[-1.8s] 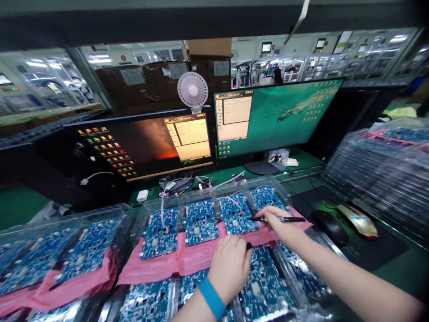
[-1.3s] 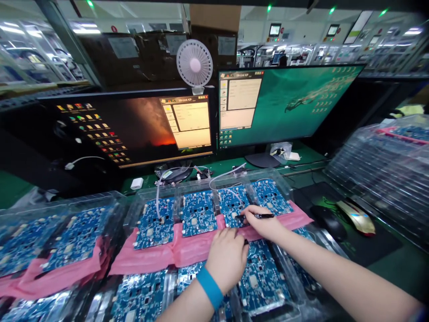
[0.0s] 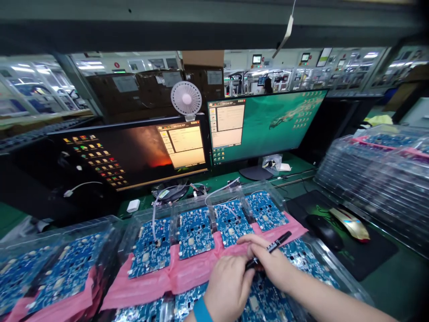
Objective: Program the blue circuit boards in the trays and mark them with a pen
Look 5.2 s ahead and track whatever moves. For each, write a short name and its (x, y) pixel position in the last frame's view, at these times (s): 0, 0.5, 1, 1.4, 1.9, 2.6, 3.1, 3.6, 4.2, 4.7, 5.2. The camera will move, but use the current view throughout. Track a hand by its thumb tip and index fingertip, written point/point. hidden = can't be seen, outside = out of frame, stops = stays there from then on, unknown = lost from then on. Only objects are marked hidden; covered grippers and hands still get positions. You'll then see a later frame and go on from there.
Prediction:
black marker pen: (269, 249) (257, 239) (244, 229) (243, 228) (244, 229) (244, 230) (243, 229) (243, 231) (243, 232) (288, 279) (303, 312)
black pen cap: (251, 264) (244, 255) (234, 246) (234, 247) (234, 245) (235, 246) (234, 246) (233, 248) (233, 248) (259, 277) (265, 304)
white programming cable: (207, 197) (207, 197) (207, 198) (210, 198) (245, 208) (243, 209) (241, 213) stops
left hand: (250, 274)/(254, 262) (244, 261)/(245, 255) (233, 252)/(234, 255) (233, 251)/(234, 254) (233, 251)/(234, 254) (234, 251)/(234, 254) (234, 251)/(233, 254) (233, 252)/(233, 256) (233, 253)/(234, 256) (256, 289)/(260, 275) (274, 318)/(257, 308)
right hand: (251, 245)/(239, 246) (250, 255)/(240, 235) (238, 219)/(241, 221) (241, 212)/(244, 215) (274, 202)/(278, 206) (272, 204)/(277, 208) (271, 208)/(275, 211) (328, 207)/(330, 205) (327, 214)/(328, 211) (272, 295)/(264, 266) (275, 317)/(265, 315)

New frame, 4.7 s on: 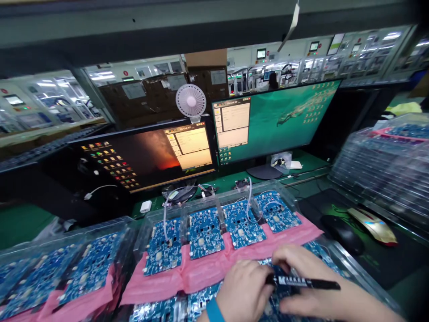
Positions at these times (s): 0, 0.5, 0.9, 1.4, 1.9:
black marker pen: (303, 283) (321, 318) outside (184, 251) (173, 254)
black pen cap: (271, 279) (278, 307) (241, 314) hidden hidden
left hand: (269, 290)/(272, 276) outside/(270, 310) outside/(239, 319) (186, 281)/(190, 275) (187, 282)/(191, 278)
right hand: (285, 298)/(276, 268) (289, 321)/(279, 318) outside (173, 257)/(172, 259) (165, 259)/(165, 261)

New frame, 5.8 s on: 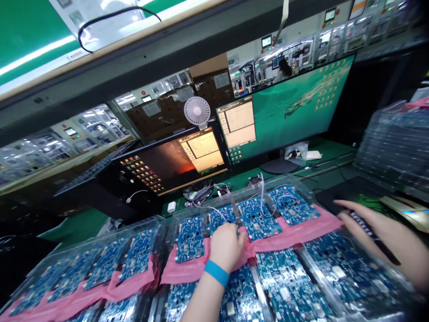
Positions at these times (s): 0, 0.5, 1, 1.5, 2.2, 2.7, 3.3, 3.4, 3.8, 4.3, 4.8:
black marker pen: hidden (366, 226) (386, 220) (330, 265) (360, 214) (317, 206) (318, 224) (313, 228) (298, 240) (299, 235) (279, 230)
black pen cap: hidden hidden hidden (293, 263) (287, 260) (286, 254) (273, 240) (273, 240) (281, 247) (277, 247) (272, 238)
left hand: (246, 233)/(239, 237) (310, 302)/(292, 284) (308, 295)/(294, 279) (298, 274)/(291, 262) (296, 273)/(286, 267) (285, 258)/(285, 263) (276, 244)/(277, 244) (275, 243)/(277, 242) (282, 251)/(287, 248) (281, 252)/(283, 242) (273, 241)/(275, 240)

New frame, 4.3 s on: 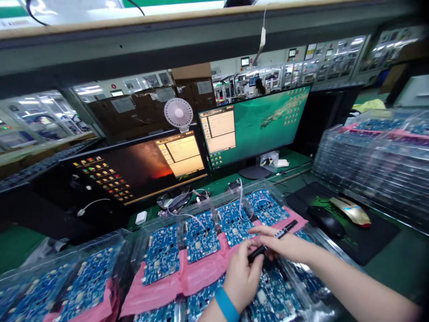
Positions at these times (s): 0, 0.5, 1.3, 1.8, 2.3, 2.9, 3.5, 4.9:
black marker pen: (275, 239) (257, 235) (260, 234) (260, 237) (260, 237) (261, 237) (259, 239) (272, 299)
black pen cap: (256, 253) (251, 244) (254, 244) (254, 244) (254, 244) (255, 244) (253, 247) (249, 302)
white programming cable: (240, 210) (240, 209) (248, 210) (262, 215) (263, 215) (263, 215) (260, 218) (260, 218)
left hand: (260, 258)/(262, 247) (252, 248)/(254, 246) (252, 248)/(252, 248) (255, 247)/(253, 246) (256, 247)/(253, 246) (256, 247)/(253, 246) (252, 248)/(254, 250) (254, 313)/(255, 300)
right hand: (264, 244)/(252, 238) (273, 202)/(272, 199) (281, 202)/(285, 207) (313, 243)/(316, 249) (315, 245)/(319, 252) (314, 250)/(317, 256) (338, 205)/(337, 201) unknown

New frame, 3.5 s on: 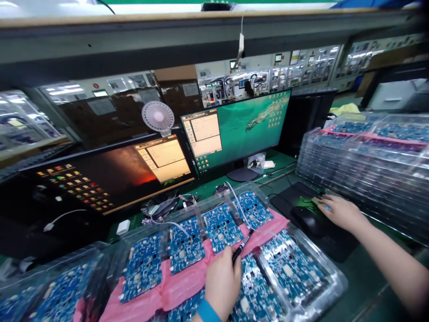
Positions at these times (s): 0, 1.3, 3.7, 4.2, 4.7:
black marker pen: (243, 245) (254, 308) hidden outside hidden
black pen cap: (237, 254) (230, 314) hidden hidden hidden
left hand: (236, 256)/(238, 257) outside/(236, 311) unknown

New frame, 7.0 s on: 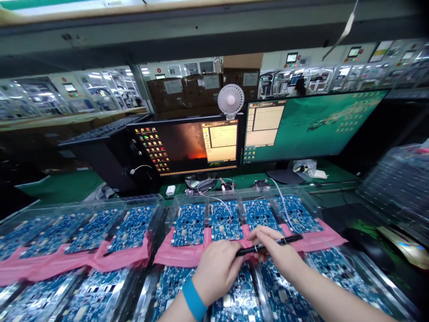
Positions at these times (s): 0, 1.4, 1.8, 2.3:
black marker pen: (271, 244) (325, 312) (327, 313) (336, 317)
black pen cap: (245, 250) (287, 306) (287, 305) (292, 304)
white programming cable: (217, 199) (213, 195) (211, 205) (219, 216)
left hand: (241, 259)/(245, 251) (230, 215)/(227, 217) (230, 240)/(228, 248) (238, 278)/(236, 289)
right hand: (254, 234)/(248, 242) (306, 295)/(277, 298) (304, 296)/(281, 296) (308, 300)/(285, 298)

